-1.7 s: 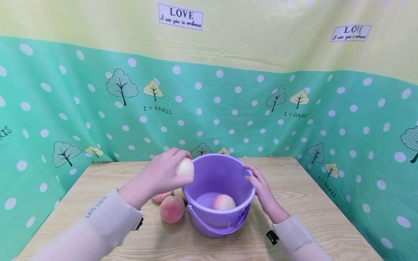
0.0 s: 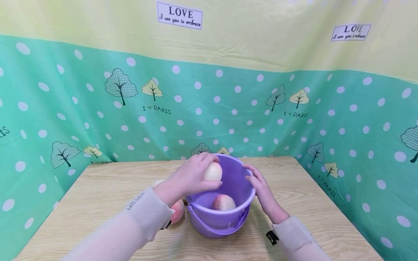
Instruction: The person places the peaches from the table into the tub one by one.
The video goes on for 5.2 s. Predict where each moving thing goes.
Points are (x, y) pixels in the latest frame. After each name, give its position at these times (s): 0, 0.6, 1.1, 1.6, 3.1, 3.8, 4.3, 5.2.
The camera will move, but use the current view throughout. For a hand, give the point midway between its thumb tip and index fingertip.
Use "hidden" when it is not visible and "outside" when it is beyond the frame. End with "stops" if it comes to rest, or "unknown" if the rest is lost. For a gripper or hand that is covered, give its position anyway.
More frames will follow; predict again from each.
pale cream peach: (212, 173) (217, 176) (218, 177) (216, 178) (214, 185) (201, 201) stops
left hand: (217, 174) (224, 177) (225, 178) (223, 180) (220, 178) (215, 176) (208, 173) (193, 167)

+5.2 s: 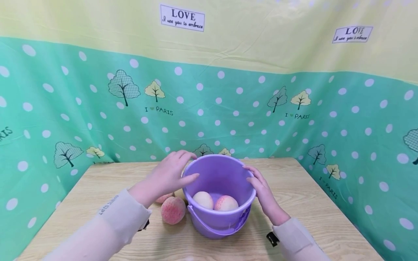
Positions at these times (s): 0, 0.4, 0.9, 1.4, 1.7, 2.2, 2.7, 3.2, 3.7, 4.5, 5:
left hand: (195, 168) (189, 168) (180, 170) (175, 176) (173, 179) (174, 188) (176, 193) (176, 196) (177, 200) (177, 205) (179, 208)

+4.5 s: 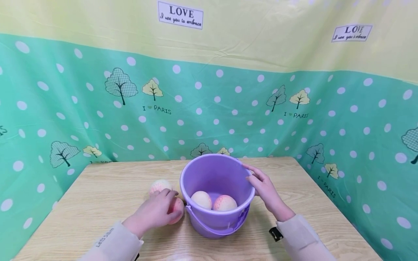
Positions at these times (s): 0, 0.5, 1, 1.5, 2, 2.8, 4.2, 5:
pink blushed peach: (172, 210) (172, 210) (172, 209) (173, 212) (174, 212) (173, 211) (170, 204) (167, 198)
left hand: (175, 205) (177, 207) (178, 210) (179, 213) (179, 214) (179, 214) (174, 205) (169, 198)

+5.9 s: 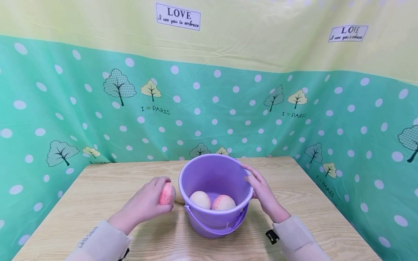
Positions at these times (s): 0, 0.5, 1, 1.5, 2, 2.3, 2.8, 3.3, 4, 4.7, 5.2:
pink blushed peach: (165, 194) (164, 193) (163, 191) (162, 188) (163, 184) (163, 183) (163, 180) (163, 175) (168, 170) (176, 170) (183, 172)
left hand: (167, 194) (166, 193) (165, 191) (164, 188) (165, 184) (165, 183) (165, 180) (166, 176) (170, 170) (178, 170) (186, 171)

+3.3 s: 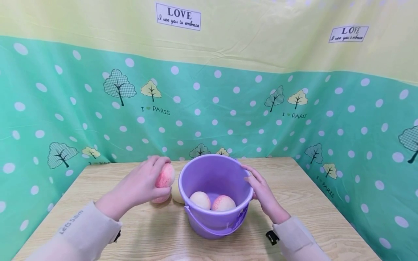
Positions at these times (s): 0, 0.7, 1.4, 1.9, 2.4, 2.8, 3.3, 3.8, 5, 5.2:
pink blushed peach: (163, 175) (168, 171) (176, 170) (183, 172) (192, 172) (200, 174) (205, 175) (212, 177) (217, 180) (217, 180)
left hand: (166, 176) (170, 171) (178, 170) (186, 172) (195, 171) (204, 173) (209, 176) (216, 177) (221, 181) (221, 182)

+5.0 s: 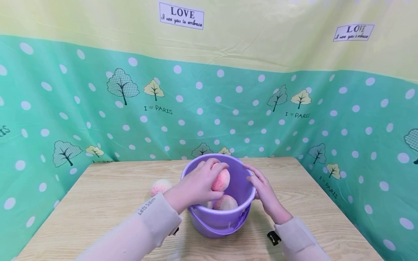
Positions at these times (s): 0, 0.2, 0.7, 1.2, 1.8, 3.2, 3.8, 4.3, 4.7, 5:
pink blushed peach: (219, 180) (219, 180) (217, 190) (218, 187) stops
left hand: (223, 181) (223, 181) (224, 179) (223, 178) (216, 173) (198, 166) (191, 164) (185, 163) (182, 163) (179, 165)

